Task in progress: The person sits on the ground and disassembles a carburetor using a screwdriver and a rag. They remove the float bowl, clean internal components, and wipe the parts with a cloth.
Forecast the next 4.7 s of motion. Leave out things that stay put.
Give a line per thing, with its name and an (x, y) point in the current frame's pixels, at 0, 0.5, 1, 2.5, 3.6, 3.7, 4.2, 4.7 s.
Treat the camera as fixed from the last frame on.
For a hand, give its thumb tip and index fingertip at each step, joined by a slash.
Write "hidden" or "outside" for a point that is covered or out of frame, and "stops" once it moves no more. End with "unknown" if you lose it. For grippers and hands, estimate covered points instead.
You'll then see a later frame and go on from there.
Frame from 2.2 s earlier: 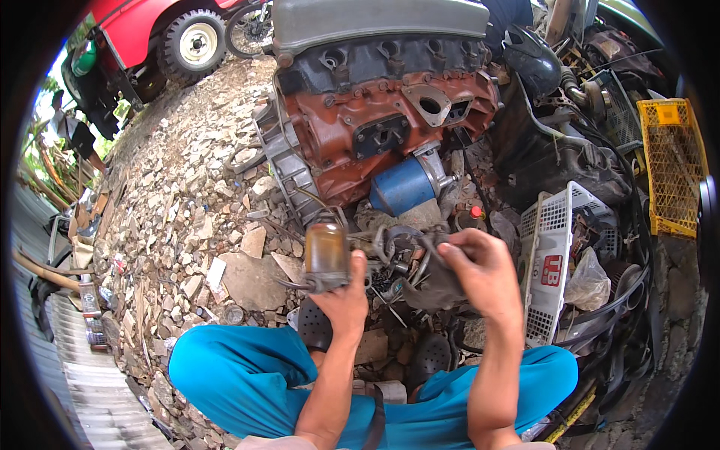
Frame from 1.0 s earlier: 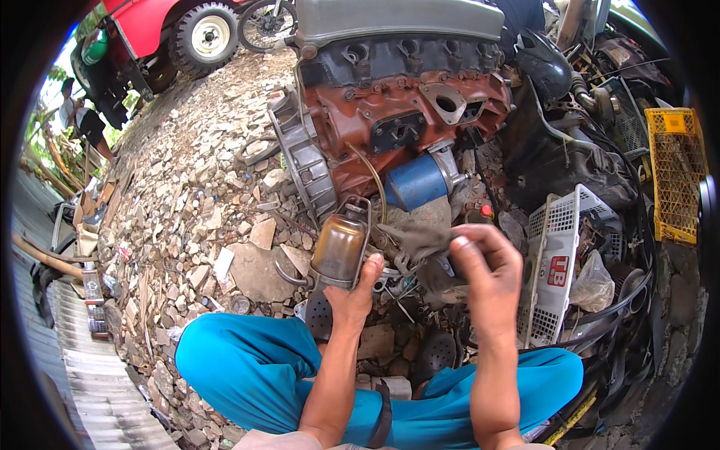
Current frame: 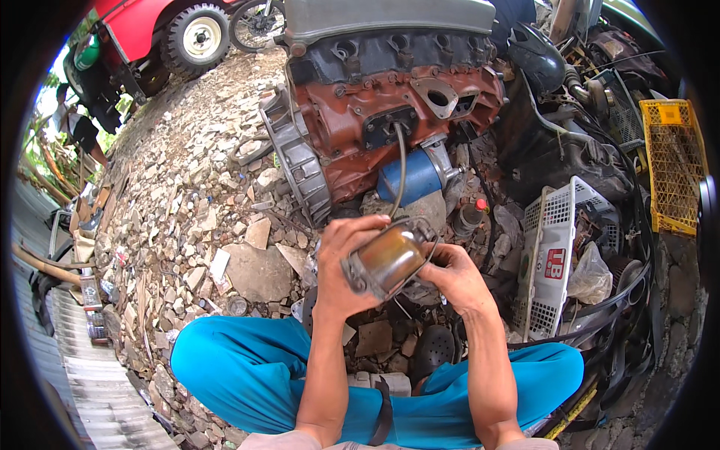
metal carburetor/fuel pump assembly with amber bowl and hose: (390, 259) (398, 228) (357, 237) (362, 240) (370, 244) stops
dark gray rag: (425, 281) (423, 274) (449, 254) (464, 286) stops
left hand: (400, 272)/(383, 227) (358, 258)/(368, 196) (306, 242)/(348, 208) (327, 227)/(343, 214) (356, 231)/(346, 216) (355, 230)/(347, 213) (353, 222)/(344, 207) (359, 221)/(348, 209)
right hand: (412, 262)/(406, 258) (426, 237)/(425, 229) (489, 209)/(470, 212) (391, 273)/(384, 258) (376, 274)/(373, 259) (385, 266)/(379, 254) (397, 256)/(399, 247) (386, 285)/(380, 270)

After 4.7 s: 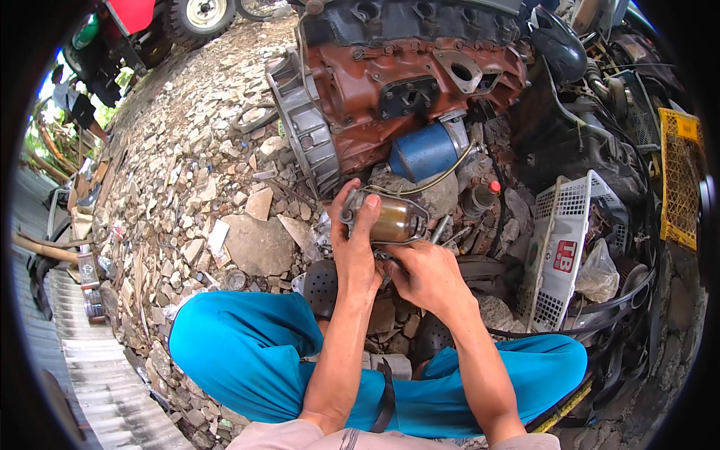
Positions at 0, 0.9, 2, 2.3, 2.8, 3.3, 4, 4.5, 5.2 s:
metal carburetor/fuel pump assembly with amber bowl and hose: (386, 220) (372, 214) (347, 220) (360, 221) (378, 223) (380, 228) (357, 225) (371, 220) (374, 224)
left hand: (372, 197)/(359, 183) (328, 192)/(345, 183) (289, 210)/(326, 170) (296, 201)/(364, 177) (315, 198)/(377, 177) (329, 207)/(373, 183) (321, 243)/(330, 163) (309, 206)/(346, 181) (312, 225)/(346, 173)
right hand: (396, 267)/(391, 250) (387, 246)/(392, 223) (404, 247)/(403, 231) (452, 215)/(461, 205) (437, 250)/(427, 201) (420, 246)/(430, 207) (435, 243)/(456, 226) (392, 258)/(382, 240) (377, 262)/(414, 201)

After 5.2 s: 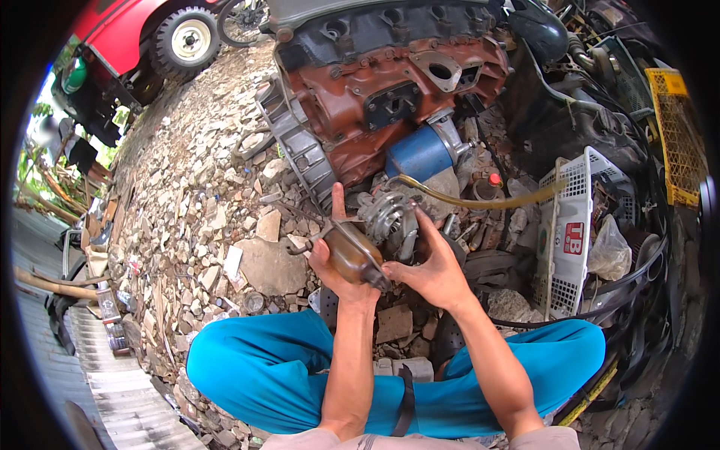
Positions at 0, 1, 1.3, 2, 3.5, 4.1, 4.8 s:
metal carburetor/fuel pump assembly with amber bowl and hose: (371, 234) (520, 206) (520, 215) (494, 220) (456, 253) (379, 217) (354, 209)
dark gray rag: (488, 268) (466, 264) (474, 270) (465, 281) (459, 302) (449, 288) (449, 288)
left hand: (311, 242)/(340, 189) (456, 275)/(441, 258) (445, 271)/(441, 264) (443, 258)/(439, 268) (421, 220)/(462, 231) (331, 203)/(383, 190) (305, 204)/(342, 192)
right hand: (379, 270)/(410, 206) (532, 207)/(538, 206) (531, 214)/(543, 224) (502, 216)/(517, 199) (483, 233)/(484, 214) (465, 248)/(462, 250) (420, 261)/(425, 264)

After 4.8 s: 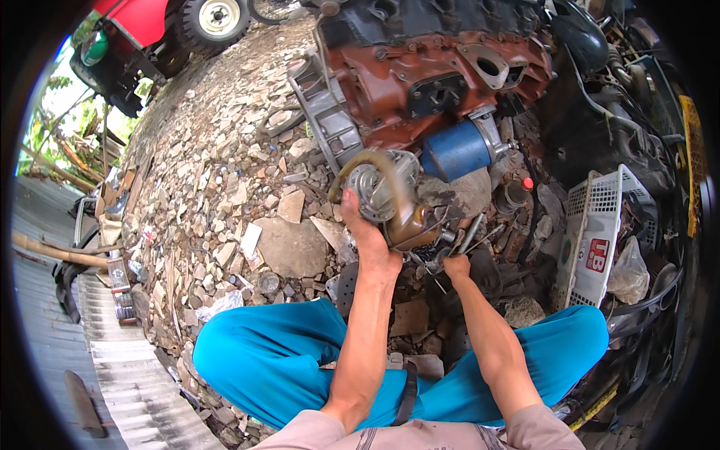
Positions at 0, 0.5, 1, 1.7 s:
metal carburetor/fuel pump assembly with amber bowl and hose: (388, 200) (390, 196) (404, 201) (401, 199)
thin long-handled cleaning brush: hidden (523, 215) (512, 251) (454, 279)
left hand: (337, 191)/(376, 181) (345, 184)/(376, 179) (351, 196)/(387, 178) (349, 202)/(385, 175)
right hand: (440, 257)/(445, 260) (509, 207)/(501, 208) (505, 241)/(504, 227) (440, 270)/(444, 257)

